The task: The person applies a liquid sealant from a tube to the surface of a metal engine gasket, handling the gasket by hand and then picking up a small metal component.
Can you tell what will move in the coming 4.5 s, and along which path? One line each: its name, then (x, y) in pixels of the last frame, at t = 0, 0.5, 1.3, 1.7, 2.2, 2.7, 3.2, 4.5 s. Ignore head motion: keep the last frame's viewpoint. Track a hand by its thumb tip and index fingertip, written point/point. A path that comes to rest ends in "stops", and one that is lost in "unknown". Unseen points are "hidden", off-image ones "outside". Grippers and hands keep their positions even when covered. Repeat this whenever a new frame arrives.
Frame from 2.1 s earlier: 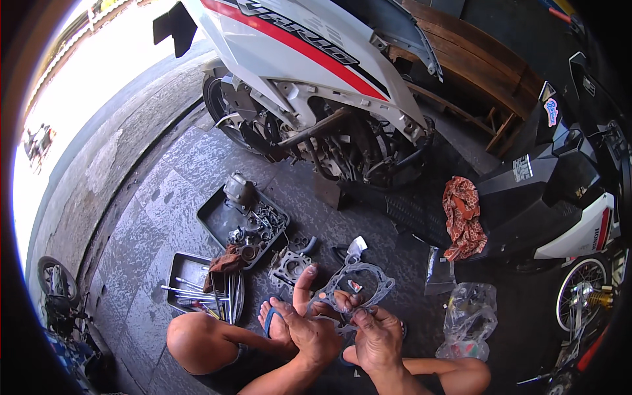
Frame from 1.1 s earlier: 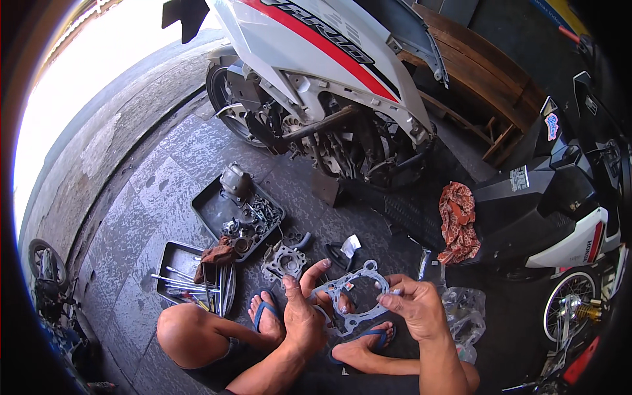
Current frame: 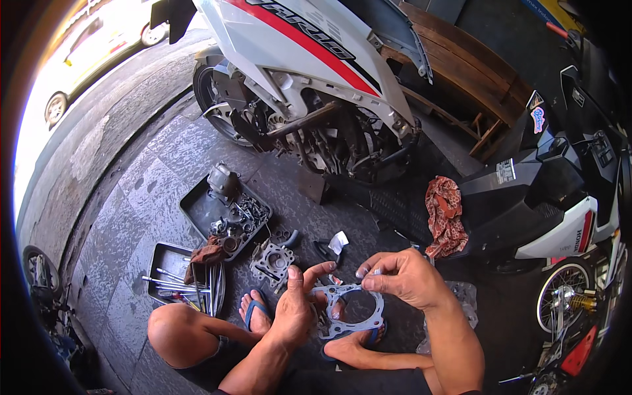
gray metal engine gasket: (347, 311) (345, 311) (350, 317) (347, 313) (348, 308) (340, 283) (334, 283) (347, 302)
left hand: (292, 264)/(332, 268) (296, 264)/(335, 268) (313, 272)/(338, 268) (305, 271)/(334, 265) (298, 269)/(331, 261) (272, 271)/(308, 254) (265, 270)/(304, 253) (306, 268)/(330, 261)
right hand: (366, 281)/(367, 285) (375, 281)/(376, 279) (354, 302)/(358, 290) (363, 288)/(365, 283) (384, 261)/(383, 253) (347, 300)/(343, 290) (353, 301)/(349, 296) (360, 301)/(360, 283)

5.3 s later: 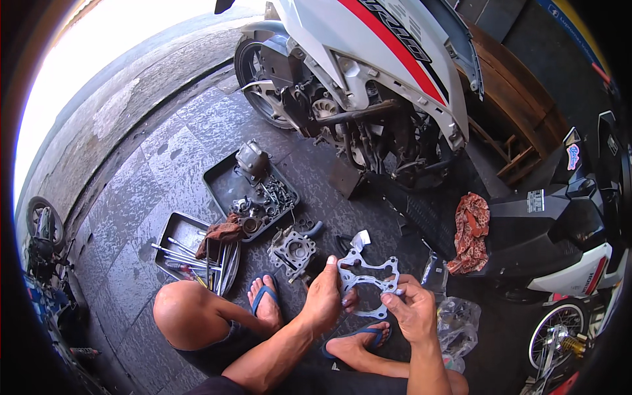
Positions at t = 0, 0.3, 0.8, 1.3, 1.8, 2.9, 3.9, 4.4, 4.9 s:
gray metal engine gasket: (368, 282) (368, 280) (367, 280) (369, 284) (368, 284) (368, 288) (376, 291) (370, 286) (354, 275)
left hand: (331, 257)/(358, 265) (327, 255)/(359, 261) (325, 256)/(357, 259) (328, 257)/(356, 258) (325, 257)/(354, 258) (345, 268)/(354, 254) (338, 261)/(360, 261) (326, 257)/(357, 260) (312, 257)/(347, 263)
right hand: (384, 295)/(385, 295) (381, 285)/(381, 286) (390, 281)/(389, 279) (382, 284)/(385, 275) (377, 286)/(379, 278) (365, 296)/(369, 278) (379, 290)/(384, 275) (410, 264)/(409, 262) (404, 279)/(400, 272)

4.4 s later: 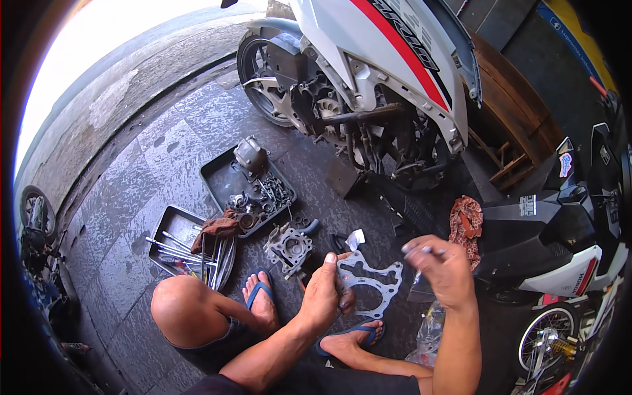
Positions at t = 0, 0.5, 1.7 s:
gray metal engine gasket: (369, 282) (354, 272) (340, 259)
left hand: (327, 252)/(356, 257) (313, 253)/(347, 260) (291, 256)/(328, 257)
right hand: (411, 260)/(409, 258) (404, 275)/(399, 269) (355, 317)/(364, 284)

